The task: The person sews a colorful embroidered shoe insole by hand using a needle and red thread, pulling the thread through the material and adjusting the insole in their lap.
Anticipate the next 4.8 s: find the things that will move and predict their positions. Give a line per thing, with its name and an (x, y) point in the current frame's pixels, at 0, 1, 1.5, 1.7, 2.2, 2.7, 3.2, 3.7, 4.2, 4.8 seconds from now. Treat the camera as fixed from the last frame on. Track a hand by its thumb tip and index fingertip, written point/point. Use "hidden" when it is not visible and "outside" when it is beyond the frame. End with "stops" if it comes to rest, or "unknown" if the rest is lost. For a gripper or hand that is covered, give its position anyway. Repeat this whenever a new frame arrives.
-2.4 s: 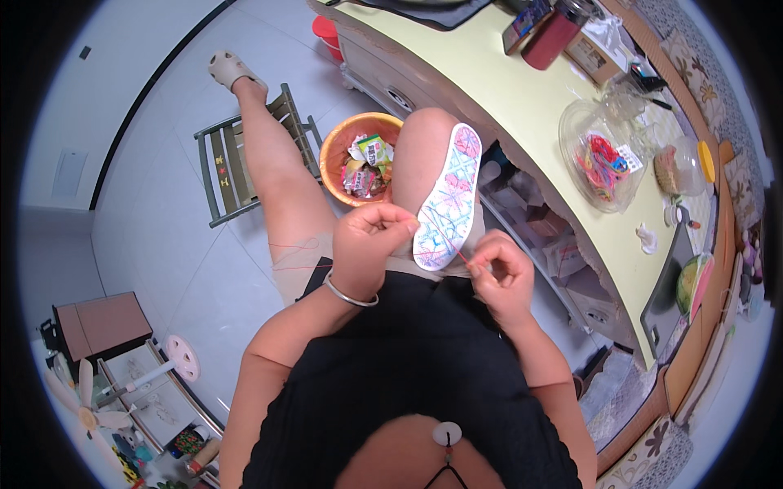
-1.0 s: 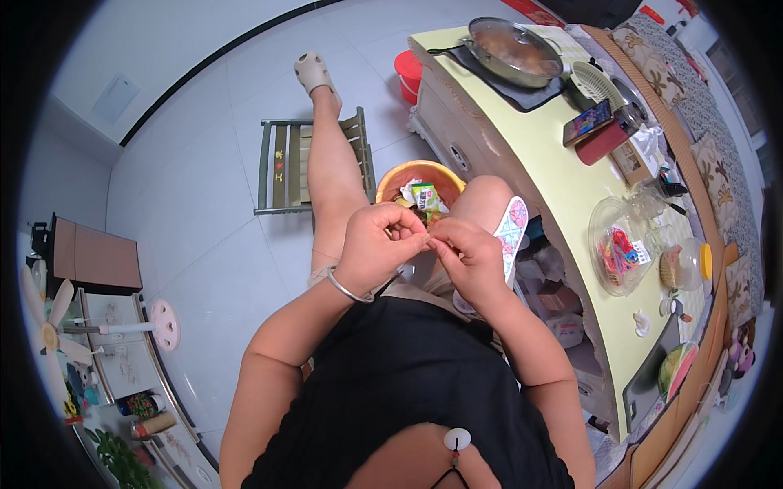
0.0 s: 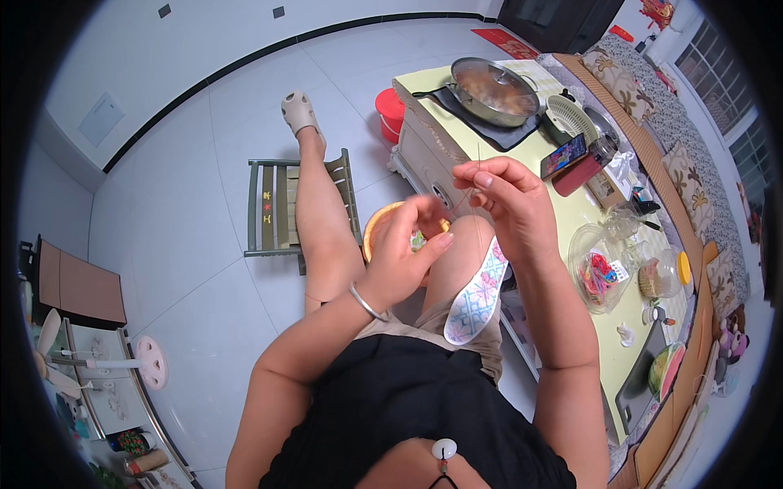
colorful embroidered insole: (477, 293) (477, 293) (477, 293) (477, 293) (495, 292) (448, 279) (425, 289) stops
needle with red thread: (477, 177) (546, 240) (599, 269) hidden hidden hidden hidden hidden (440, 300) (439, 313)
left hand: (442, 234)/(445, 208) (319, 249)/(319, 255) (330, 282)/(328, 285) (333, 278)/(329, 268) (464, 306)/(486, 294) (418, 236)/(423, 229) (399, 282)/(406, 275) (410, 316)/(414, 297) (415, 313)/(417, 294) (418, 314)/(421, 299)
right hand: (482, 172)/(474, 168) (653, 218)/(647, 205) (716, 267)/(717, 256) (750, 333)/(752, 327) (663, 287)/(664, 275) (462, 267)/(457, 257) (434, 287)/(436, 291) (438, 295)/(440, 301) (444, 295)/(441, 295) (437, 309)/(434, 308)

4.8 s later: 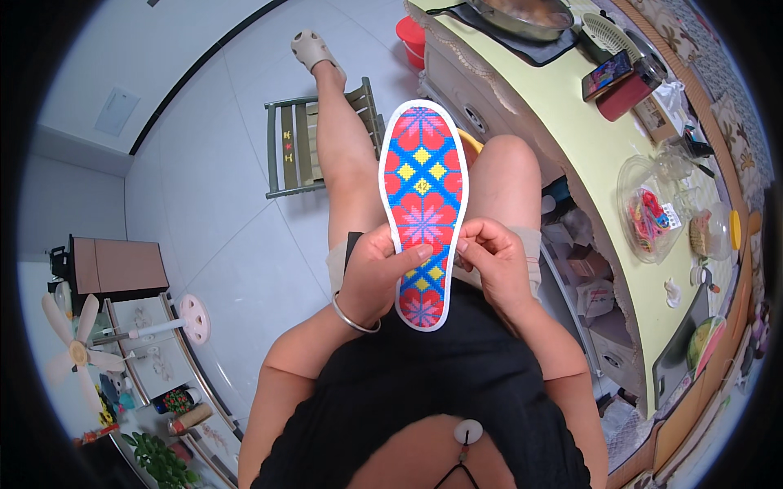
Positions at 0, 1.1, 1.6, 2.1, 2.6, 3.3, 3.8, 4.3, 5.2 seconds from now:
colorful embroidered insole: (423, 214) (377, 224) (380, 224) (386, 226) (431, 220) (431, 222) (425, 224) (412, 220) (357, 188)
needle with red thread: (460, 247) (394, 255) (397, 256) (400, 255) hidden hidden (439, 251) (460, 271) (598, 259)
left hand: (430, 248)/(436, 229) (377, 234)/(391, 251) (377, 237)/(393, 252) (388, 243)/(404, 251) (433, 254)/(435, 224) (437, 257)/(437, 229) (435, 264)/(436, 235) (430, 250)/(433, 235) (377, 217)/(376, 198)
right hand: (457, 241)/(454, 240) (407, 262)/(410, 257) (415, 259)/(410, 258) (417, 255)/(416, 255) (451, 241)/(443, 235) (451, 241)/(442, 231) (453, 253)/(452, 240) (489, 275)/(491, 265) (717, 329)/(718, 326)

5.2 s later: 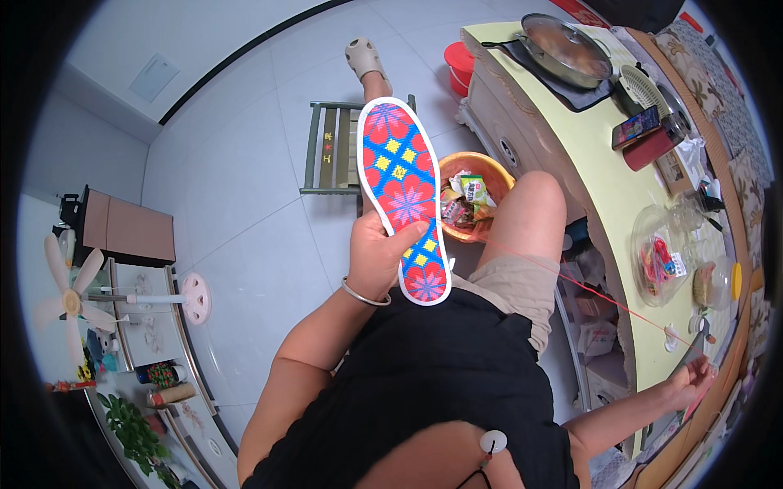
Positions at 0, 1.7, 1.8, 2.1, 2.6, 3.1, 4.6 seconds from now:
colorful embroidered insole: (404, 197) (480, 312) (480, 312) (483, 316) (488, 321) (501, 320) (471, 232)
needle with red thread: (606, 298) (532, 272) (532, 272) (533, 273) (536, 271) (521, 265) (502, 270)
left hand: (424, 225)/(425, 208) (449, 290)/(456, 282) (449, 290)/(456, 282) (453, 291)/(459, 281) (464, 291)/(459, 272) (483, 295)/(490, 260) (482, 271)/(485, 254)
right hand: (710, 372)/(711, 369) (532, 334)/(536, 330) (532, 334)/(536, 331) (533, 338)/(536, 335) (532, 340)/(535, 334) (520, 301)/(525, 278) (501, 274)/(508, 271)

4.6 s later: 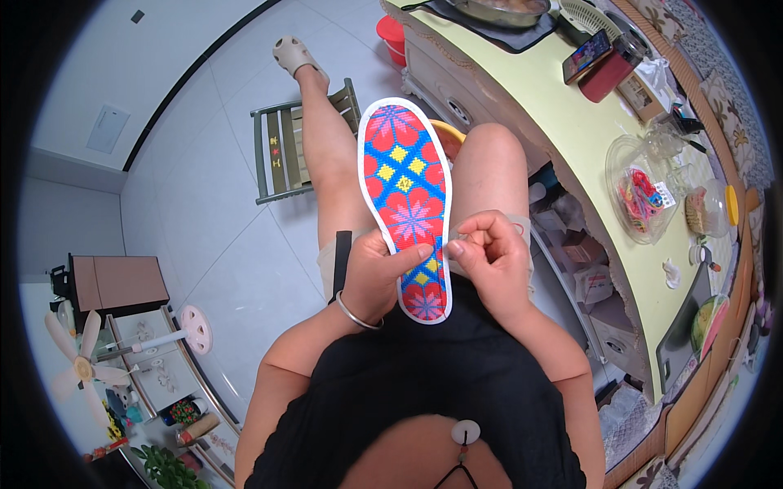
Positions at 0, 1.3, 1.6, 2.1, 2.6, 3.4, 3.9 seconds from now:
colorful embroidered insole: (407, 208) (444, 302) (436, 263) (394, 208) (395, 208) (454, 250) (469, 296)
needle with red thread: (450, 242) (465, 244) (450, 241) (427, 234) (428, 236) hidden hidden
left hand: (428, 247)/(430, 228) (411, 279)/(423, 255) (406, 256)/(405, 231) (414, 241)/(415, 221) (414, 243)/(415, 223) (416, 253)/(413, 230) (424, 274)/(424, 245)
right hand: (449, 247)/(458, 241) (462, 249)/(457, 224) (483, 224)/(481, 208) (436, 243)/(438, 238) (437, 243)/(439, 238) (433, 258)/(436, 247) (449, 260)/(442, 245)

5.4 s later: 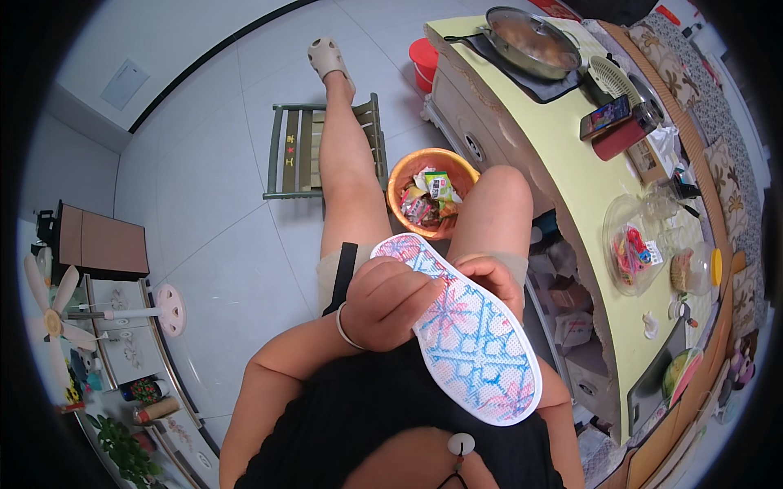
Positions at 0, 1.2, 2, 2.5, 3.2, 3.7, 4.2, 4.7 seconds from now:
colorful embroidered insole: (465, 328) (446, 320) (446, 321) (449, 324) (443, 328) (437, 328) (449, 322) (440, 331)
needle with red thread: hidden (449, 281) (452, 286) (452, 282) (447, 273) (454, 266) (495, 267) (458, 268)
left hand: (431, 303)/(437, 285) (424, 310)/(434, 301) (424, 312)/(435, 299) (427, 312)/(441, 299) (441, 297)/(450, 283) (433, 284)/(428, 268) (436, 280)/(432, 261) (435, 294)/(428, 276)
right hand: (463, 284)/(458, 273) (457, 285)/(463, 281) (462, 291)/(467, 287) (454, 284)/(461, 277) (454, 276)/(450, 265) (459, 257)/(452, 256) (437, 291)/(436, 285) (458, 280)/(465, 257)

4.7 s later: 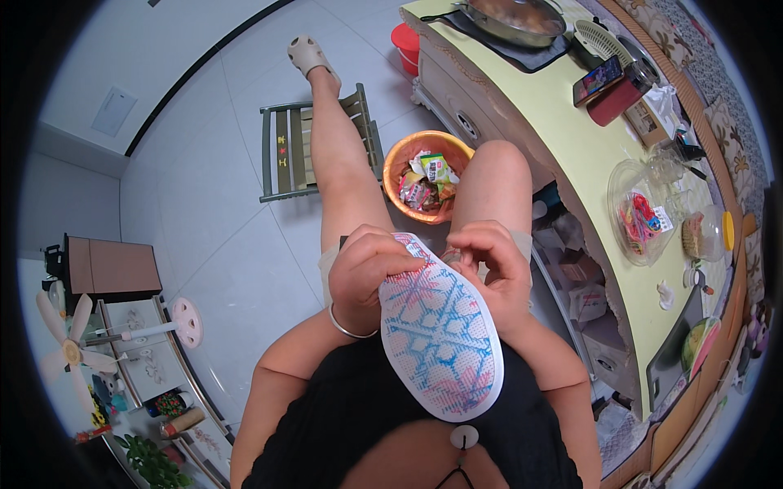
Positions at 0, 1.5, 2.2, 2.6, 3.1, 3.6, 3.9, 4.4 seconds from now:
colorful embroidered insole: (436, 320) (413, 222) (427, 217) (374, 192) (305, 188) (379, 191) (347, 236) (315, 256)
needle with red thread: (450, 253) (453, 283) (459, 268) (524, 214) (580, 258) (509, 230) (403, 256) (369, 296)
left hand: (428, 282)/(418, 265) (442, 264)/(433, 220) (449, 262)/(445, 220) (405, 237)/(394, 186) (334, 210)/(323, 185) (412, 229)/(404, 189) (379, 289)/(372, 279) (347, 297)/(356, 294)
right hand: (452, 266)/(456, 240) (447, 241)/(431, 236) (467, 193)/(462, 198) (649, 211)/(650, 207) (731, 310)/(729, 312) (599, 207)/(600, 197) (436, 251)/(431, 244) (394, 299)/(384, 296)

